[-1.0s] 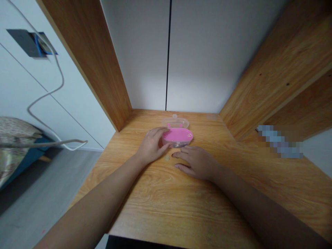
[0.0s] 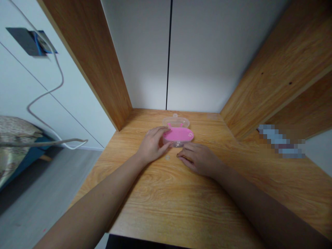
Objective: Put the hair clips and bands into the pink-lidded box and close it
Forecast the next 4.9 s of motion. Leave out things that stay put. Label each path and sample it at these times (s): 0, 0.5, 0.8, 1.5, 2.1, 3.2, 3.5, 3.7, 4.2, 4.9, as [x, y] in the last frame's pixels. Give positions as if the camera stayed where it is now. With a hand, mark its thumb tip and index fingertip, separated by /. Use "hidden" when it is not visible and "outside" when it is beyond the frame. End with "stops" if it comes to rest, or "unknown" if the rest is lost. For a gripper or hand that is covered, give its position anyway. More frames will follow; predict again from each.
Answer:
small black hair band: [180, 155] [181, 156] [182, 155] [181, 154] [185, 144] [185, 143] [189, 137] [191, 136] [189, 137] [184, 133]
small black hair band: [178, 156] [178, 156] [179, 155] [179, 154] [176, 188] hidden hidden hidden hidden hidden
left hand: [172, 144]/[172, 131] [172, 144]/[172, 131] [172, 144]/[172, 131] [172, 144]/[172, 131] [172, 145]/[172, 132] [173, 145]/[172, 132] [173, 146]/[174, 132] [174, 147]/[175, 133] [176, 151]/[177, 137] [174, 147]/[174, 133]
right hand: [181, 158]/[180, 158] [181, 157]/[178, 156] [181, 157]/[179, 158] [180, 157]/[180, 157] [186, 147]/[186, 145] [186, 147]/[185, 145] [192, 141]/[190, 137] [193, 138]/[192, 134] [191, 139]/[190, 135] [181, 159]/[178, 159]

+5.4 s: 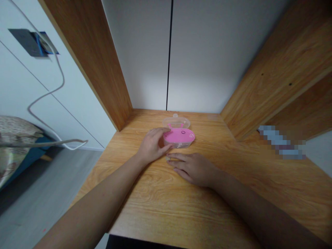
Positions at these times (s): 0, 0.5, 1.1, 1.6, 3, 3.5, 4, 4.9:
small pale blue hair band: [168, 158] [171, 161] [177, 144] [175, 142] [172, 140] stops
left hand: [173, 145]/[172, 132] [173, 145]/[171, 132] [175, 149]/[174, 134] [175, 149]/[176, 136] [174, 148]/[174, 133] [164, 134]/[162, 130] [157, 126]/[150, 138] [158, 127]/[152, 138]
right hand: [177, 168]/[168, 164] [179, 169]/[172, 169] [185, 155]/[175, 145] [182, 156]/[174, 147] [197, 138]/[193, 133] [199, 136]/[199, 132] [198, 132]/[200, 134] [197, 128]/[197, 132]

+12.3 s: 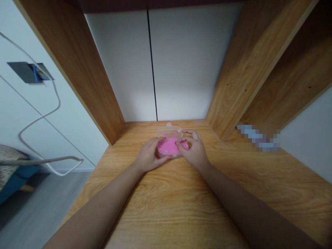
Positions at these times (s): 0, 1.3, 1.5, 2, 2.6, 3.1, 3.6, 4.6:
clear oval box with pink tray and hinged lid: [172, 145] [171, 147] [170, 148] [171, 149] [170, 148] [170, 146] [171, 146] [194, 132]
left hand: [170, 158]/[167, 140] [167, 156]/[153, 129] [167, 156]/[158, 130] [167, 156]/[168, 140] [168, 156]/[168, 139] [168, 154]/[168, 138] [168, 154]/[168, 137] [156, 146]/[153, 131]
right hand: [178, 143]/[178, 143] [190, 134]/[185, 127] [180, 142]/[176, 139] [170, 159]/[174, 146] [171, 157]/[175, 145] [170, 155]/[174, 143] [171, 155]/[175, 142] [191, 138]/[196, 129]

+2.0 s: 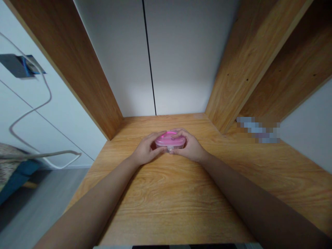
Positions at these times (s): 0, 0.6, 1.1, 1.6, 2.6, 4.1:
clear oval box with pink tray and hinged lid: [170, 141] [169, 141] [169, 139] [170, 139] [193, 125] [216, 124]
left hand: [166, 149]/[166, 133] [167, 149]/[167, 132] [167, 147]/[167, 131] [167, 147]/[166, 130] [155, 139]/[151, 125] [155, 143]/[157, 142]
right hand: [169, 152]/[173, 139] [170, 150]/[174, 138] [170, 148]/[173, 136] [170, 148]/[174, 135] [190, 131]/[195, 122] unknown

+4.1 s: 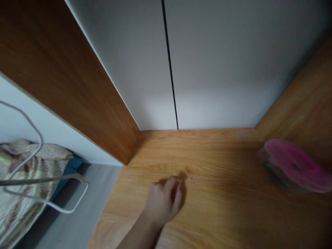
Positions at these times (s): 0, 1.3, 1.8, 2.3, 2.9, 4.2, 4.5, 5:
clear oval box with pink tray and hinged lid: [296, 167] [296, 167] [296, 167] [296, 167] [295, 165] outside outside outside
left hand: [179, 185]/[181, 181] [199, 230]/[217, 215] unknown

